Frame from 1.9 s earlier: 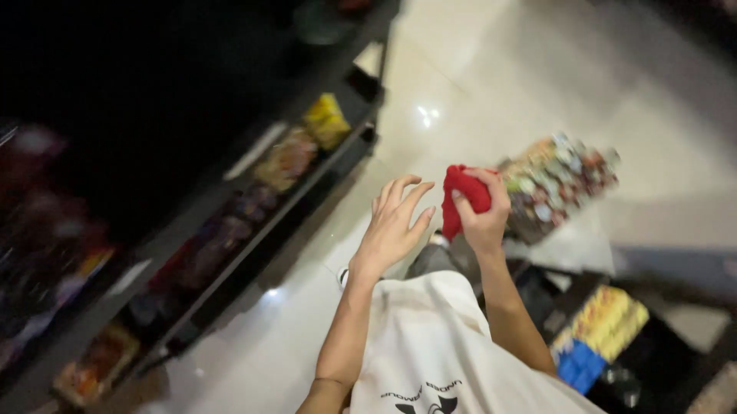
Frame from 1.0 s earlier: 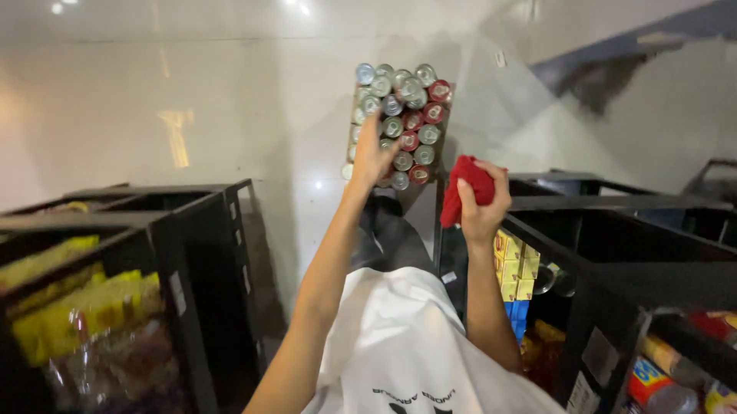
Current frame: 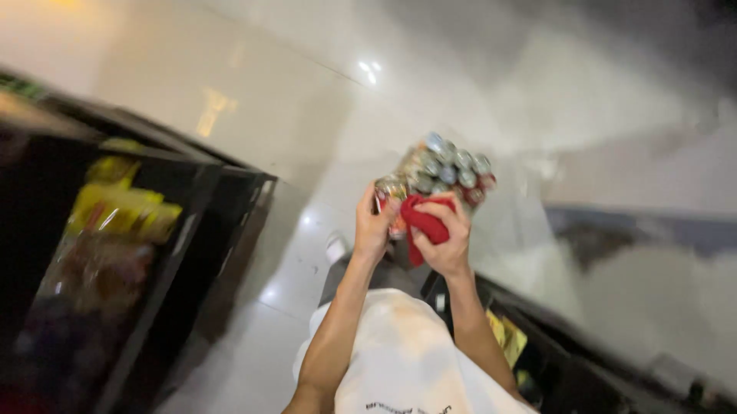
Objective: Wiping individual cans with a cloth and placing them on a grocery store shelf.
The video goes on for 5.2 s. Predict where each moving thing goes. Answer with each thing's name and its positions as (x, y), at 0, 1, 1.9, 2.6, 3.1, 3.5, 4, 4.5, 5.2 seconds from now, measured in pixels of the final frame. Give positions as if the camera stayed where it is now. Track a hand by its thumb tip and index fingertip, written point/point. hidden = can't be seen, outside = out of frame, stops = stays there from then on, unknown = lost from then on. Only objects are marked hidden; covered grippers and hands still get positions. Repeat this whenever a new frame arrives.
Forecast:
red cloth: (426, 223) outside outside outside outside outside outside outside (335, 272)
red-labeled can: (391, 205) outside outside outside outside outside outside stops
left hand: (393, 200)/(389, 178) outside outside outside outside outside outside outside (278, 287)/(274, 261)
right hand: (415, 225)/(422, 206) outside outside outside outside outside outside outside (328, 264)/(335, 252)

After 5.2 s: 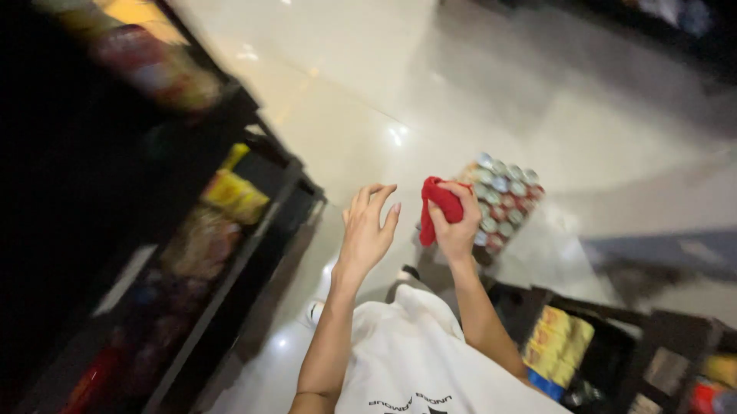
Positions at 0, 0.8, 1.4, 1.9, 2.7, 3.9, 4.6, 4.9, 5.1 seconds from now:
red cloth: (440, 206) (561, 191) (545, 170) (530, 139) (418, 159) outside (100, 332) (59, 320) (67, 301)
green-labeled can: hidden (503, 156) (488, 156) (494, 135) (400, 187) outside outside outside outside
left hand: (398, 208)/(394, 189) (493, 174)/(494, 157) (474, 173)/(489, 162) (490, 150)/(483, 137) (372, 181)/(389, 179) outside (45, 397)/(11, 400) (7, 323)/outside outside
right hand: (433, 201)/(443, 187) (559, 186)/(571, 182) (544, 168)/(554, 164) (525, 138)/(532, 127) (411, 166)/(407, 148) outside (93, 330)/(77, 319) (51, 321)/(33, 308) (59, 302)/(44, 287)

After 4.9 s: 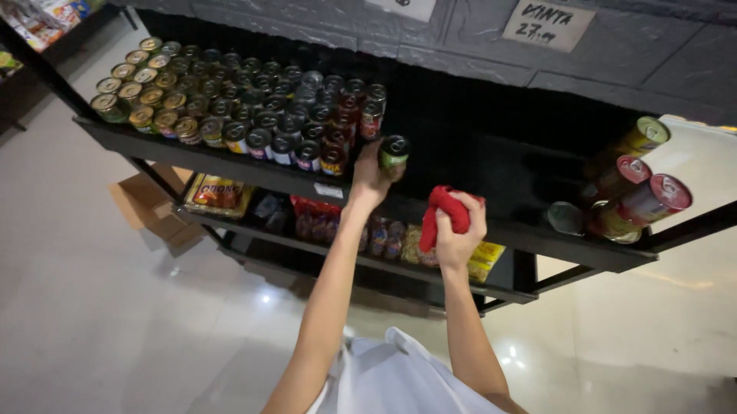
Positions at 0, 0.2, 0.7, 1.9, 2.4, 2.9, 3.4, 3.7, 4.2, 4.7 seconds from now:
red cloth: (444, 214) (450, 210) (456, 220) (511, 377) outside outside outside outside outside outside
green-labeled can: (393, 156) (388, 149) (373, 145) stops
left hand: (399, 170)/(383, 139) (392, 153)/(382, 128) (406, 184)/(398, 166) (495, 348)/(516, 331) outside outside outside outside outside outside
right hand: (443, 210)/(454, 198) (448, 206)/(459, 195) (453, 214)/(465, 206) (506, 371)/(526, 366) outside outside outside outside outside outside

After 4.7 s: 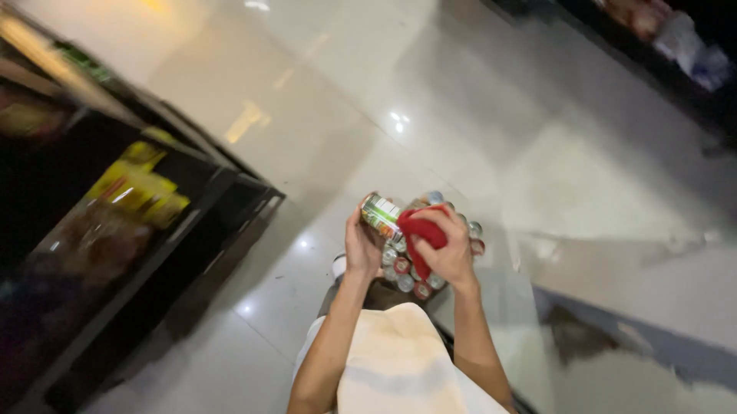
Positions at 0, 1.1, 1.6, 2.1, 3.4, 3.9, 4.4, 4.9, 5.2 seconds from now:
red cloth: (423, 236) outside outside outside outside outside (34, 378) (322, 343) (429, 338)
green-labeled can: (382, 216) (81, 399) outside outside outside outside outside hidden hidden
left hand: (359, 209)/(371, 196) (46, 404)/(75, 366) outside outside outside outside outside (273, 324)/(275, 306) (368, 297)/(370, 277)
right hand: (418, 237)/(417, 215) outside outside outside outside outside (29, 380)/(13, 361) (318, 336)/(325, 322) (426, 326)/(441, 318)

